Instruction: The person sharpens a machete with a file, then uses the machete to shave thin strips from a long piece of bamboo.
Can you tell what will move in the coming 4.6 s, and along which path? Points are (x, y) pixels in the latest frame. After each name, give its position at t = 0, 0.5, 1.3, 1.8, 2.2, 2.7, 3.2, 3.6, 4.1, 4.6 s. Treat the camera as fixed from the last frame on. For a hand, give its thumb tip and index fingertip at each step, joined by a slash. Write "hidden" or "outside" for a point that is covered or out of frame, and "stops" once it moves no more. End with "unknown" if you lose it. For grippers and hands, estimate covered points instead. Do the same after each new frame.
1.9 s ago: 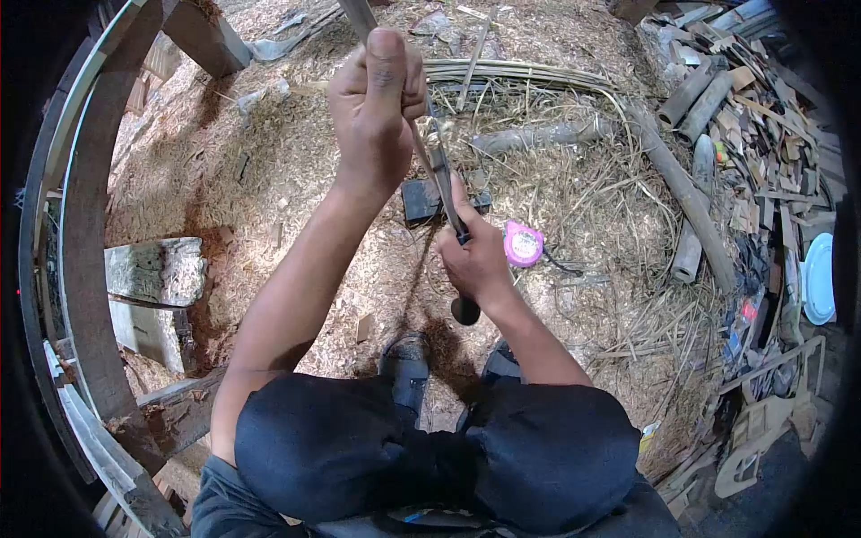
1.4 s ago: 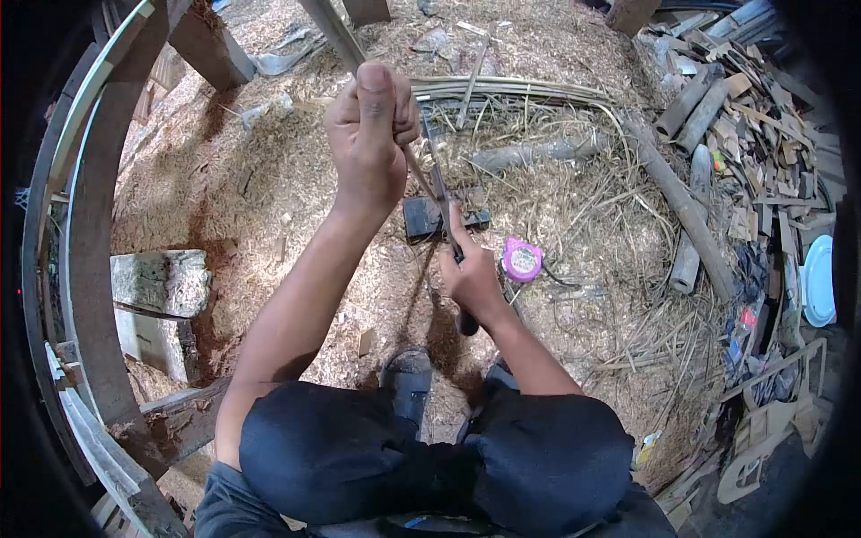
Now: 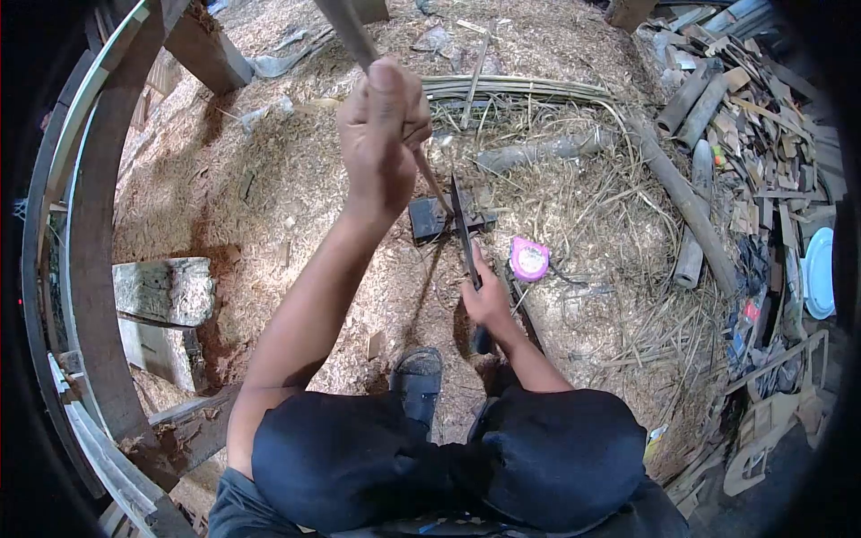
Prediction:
long thin bamboo strip: (421, 161) (338, 97) (384, 109) (365, 117) (412, 122) (401, 119) (426, 105) (391, 56) (440, 193) (451, 205)
machete with black handle: (465, 242) (445, 225) (455, 210) (450, 224) (463, 227) (463, 227) (468, 240) (458, 217) (459, 223) (465, 230)
left hand: (375, 68)/(404, 116) (303, 112)/(377, 148) (327, 109)/(400, 155) (314, 121)/(385, 162) (370, 132)/(421, 173) (337, 115)/(409, 166) (381, 104)/(430, 158) (378, 77)/(420, 134) (362, 78)/(403, 126) (376, 79)/(413, 134)
right hand: (469, 281)/(480, 243) (445, 270)/(459, 211) (454, 259)/(466, 201) (458, 263)/(470, 206) (465, 276)/(470, 219) (467, 264)/(473, 217) (467, 275)/(481, 235) (457, 259)/(466, 202) (461, 263)/(466, 220) (471, 268)/(475, 231)

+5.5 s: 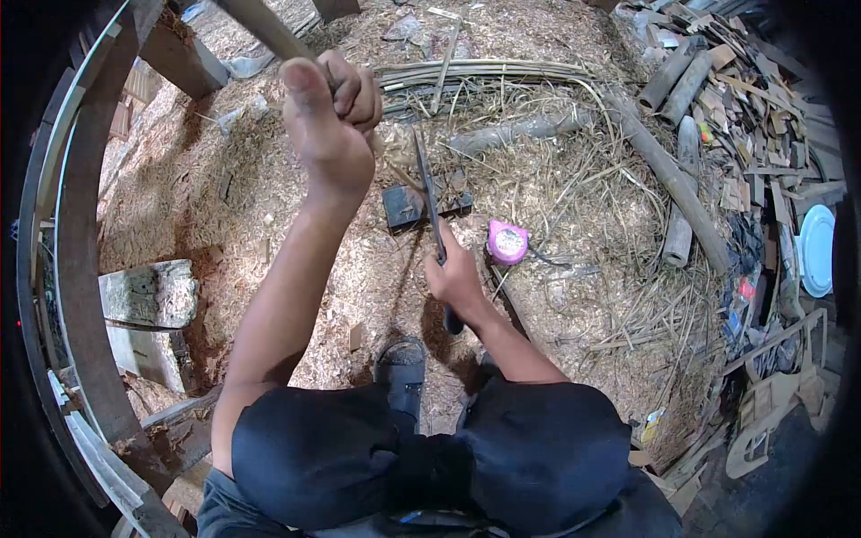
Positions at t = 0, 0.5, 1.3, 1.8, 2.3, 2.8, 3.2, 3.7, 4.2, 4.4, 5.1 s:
long thin bamboo strip: (391, 164) (396, 169) (376, 165) (387, 163) (386, 161) (370, 148) (371, 157) (385, 171) (371, 157) (385, 163) (365, 134)
machete with black handle: (432, 208) (426, 209) (435, 219) (438, 217) (431, 205) (440, 226) (422, 217) (431, 219) (438, 230) (416, 217) (435, 219)
left hand: (274, 78)/(338, 106) (298, 71)/(355, 102) (252, 102)/(312, 117) (251, 123)/(330, 147) (247, 110)/(328, 141) (254, 78)/(326, 106) (286, 84)/(337, 111) (304, 85)/(347, 115) (286, 81)/(329, 107) (304, 86)/(343, 110) (404, 140)/(394, 111)
right hand: (434, 256)/(443, 217) (430, 250)/(437, 203) (438, 262)/(445, 225) (438, 260)/(450, 221) (432, 253)/(439, 215) (434, 263)/(446, 236) (422, 258)/(429, 213) (428, 265)/(436, 224) (438, 270)/(448, 234) (419, 260)/(430, 209) (437, 266)/(447, 234)

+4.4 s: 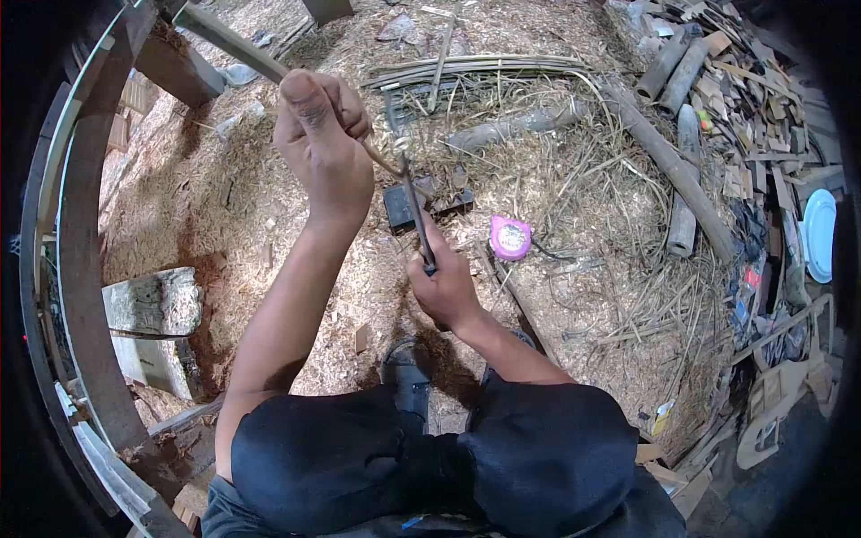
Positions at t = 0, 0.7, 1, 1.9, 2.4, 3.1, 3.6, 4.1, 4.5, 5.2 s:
long thin bamboo strip: (379, 159) (361, 133) (363, 134) (353, 149) (399, 153) (417, 194) (420, 203) (423, 188) (431, 225) (429, 232)
machete with black handle: (416, 215) (436, 217) (435, 216) (461, 166) (380, 201) (384, 239) (387, 249) (396, 214) (408, 194) (404, 201)
left hand: (293, 85)/(335, 109) (400, 137)/(389, 109) (397, 153)/(387, 121) (357, 182)/(363, 143) (363, 205)/(405, 189) (393, 230)/(413, 194) (400, 242)/(429, 237) (412, 245)/(422, 251) (423, 252)/(437, 222) (426, 249)/(438, 215)
right hand: (421, 258)/(430, 207) (440, 264)/(449, 231) (438, 267)/(448, 234) (453, 233)/(465, 194) (454, 193)/(475, 195) (451, 222)/(457, 220) (450, 219)/(457, 221) (462, 210)/(471, 208) (470, 185)/(478, 186) (466, 197)/(472, 193)

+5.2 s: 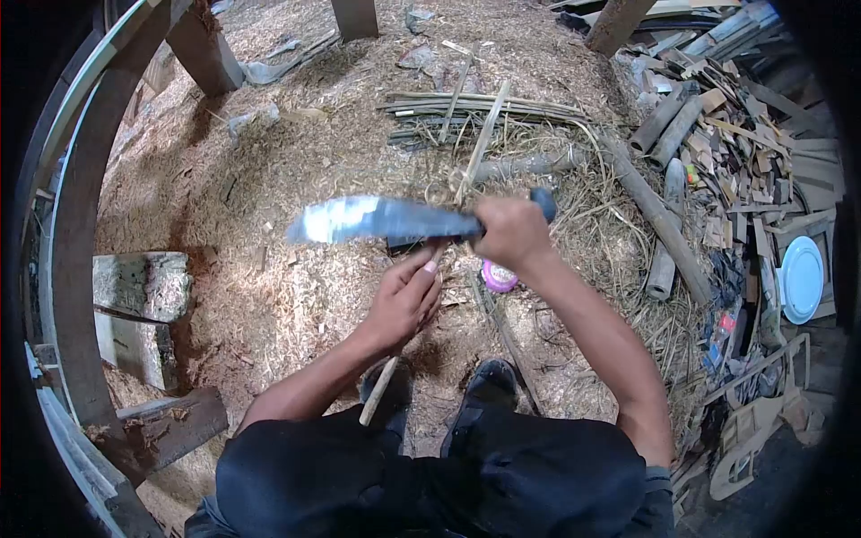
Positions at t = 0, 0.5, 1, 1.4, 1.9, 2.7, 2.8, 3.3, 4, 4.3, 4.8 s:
long thin bamboo strip: (440, 250) (446, 225) (443, 225) (441, 245) (442, 247) (439, 240) (438, 242) (435, 248) (446, 239) (443, 226) (439, 245)
machete with black handle: (417, 221) (412, 242) (409, 242) (430, 197) (424, 211) (437, 183) (439, 178) (419, 216) (471, 168) (408, 239) (434, 195)
left hand: (437, 265)/(449, 236) (437, 265)/(448, 269) (436, 265)/(443, 243) (437, 272)/(438, 238) (444, 260)/(448, 265) (435, 259)/(444, 231) unknown
right hand: (475, 224)/(480, 221) (469, 236)/(474, 235) (465, 237)/(472, 238) (484, 222)/(491, 215) (485, 222)/(486, 220) (490, 206)/(498, 204) (486, 213)/(492, 209) (473, 240)/(479, 239) (485, 213)/(492, 222) (466, 242)/(471, 242) (484, 225)/(488, 227)

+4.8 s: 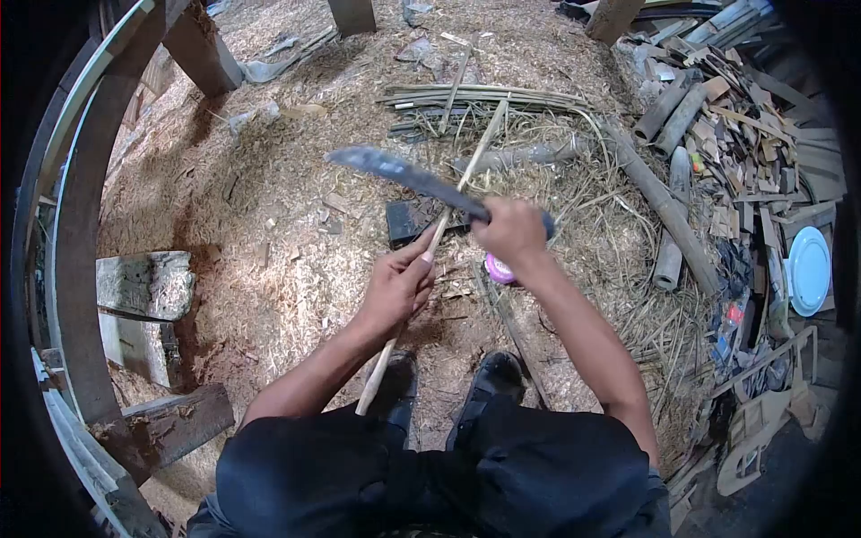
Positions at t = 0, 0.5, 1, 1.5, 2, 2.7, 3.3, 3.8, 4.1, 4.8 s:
long thin bamboo strip: (437, 235) (436, 223) (433, 236) (432, 218) (424, 235) (433, 221) (429, 232) (436, 236) (434, 242) (429, 235)
machete with black handle: (433, 186) (393, 246) (439, 175) (405, 234) (429, 189) (406, 233) (437, 175) (456, 159) (463, 162) (429, 181)
left hand: (434, 254)/(442, 226) (427, 266)/(433, 243) (430, 262)/(437, 235) (424, 250)/(435, 261) (421, 249)/(434, 240) (412, 253)/(427, 232) (415, 252)/(434, 225) (413, 270)/(437, 233) (411, 271)/(439, 238) (408, 238)/(425, 234)
right hand: (484, 214)/(488, 216) (456, 244)/(458, 246) (482, 211)/(487, 215) (462, 239)/(469, 242) (482, 224)/(487, 224) (463, 237)/(469, 235) (462, 219)/(469, 229) (448, 216)/(450, 215) (443, 224)/(450, 227) (424, 259)/(426, 257)

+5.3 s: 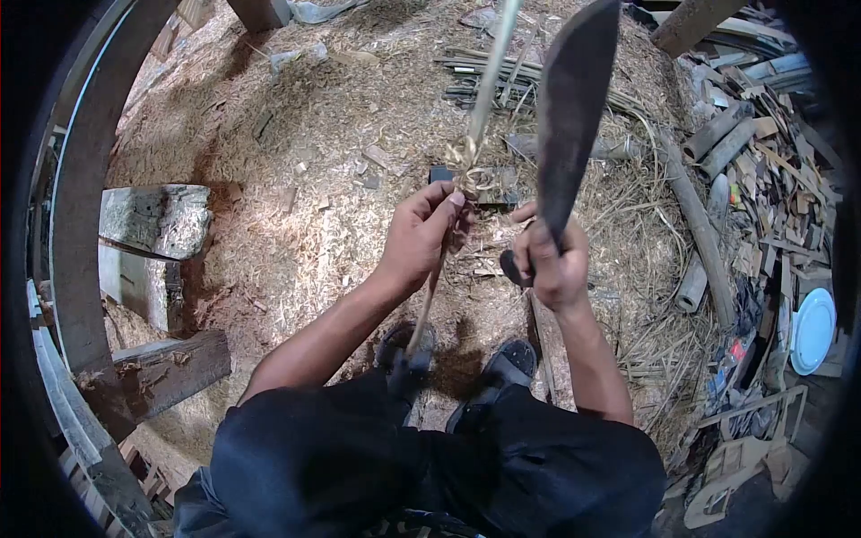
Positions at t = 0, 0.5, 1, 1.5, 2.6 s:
long thin bamboo strip: (464, 182) (485, 197) (478, 197) (485, 213) (487, 216)
machete with black handle: (564, 155) (530, 157) (513, 170) (571, 151) (590, 157)
left hand: (458, 194)/(472, 200) (472, 209)/(482, 212) (468, 209)/(484, 228) (476, 227)/(483, 241) (474, 229)/(464, 247)
right hand: (535, 230)/(520, 227) (538, 205)/(515, 217) (534, 209)/(504, 224) (588, 178)/(563, 193) (586, 182)/(578, 207)

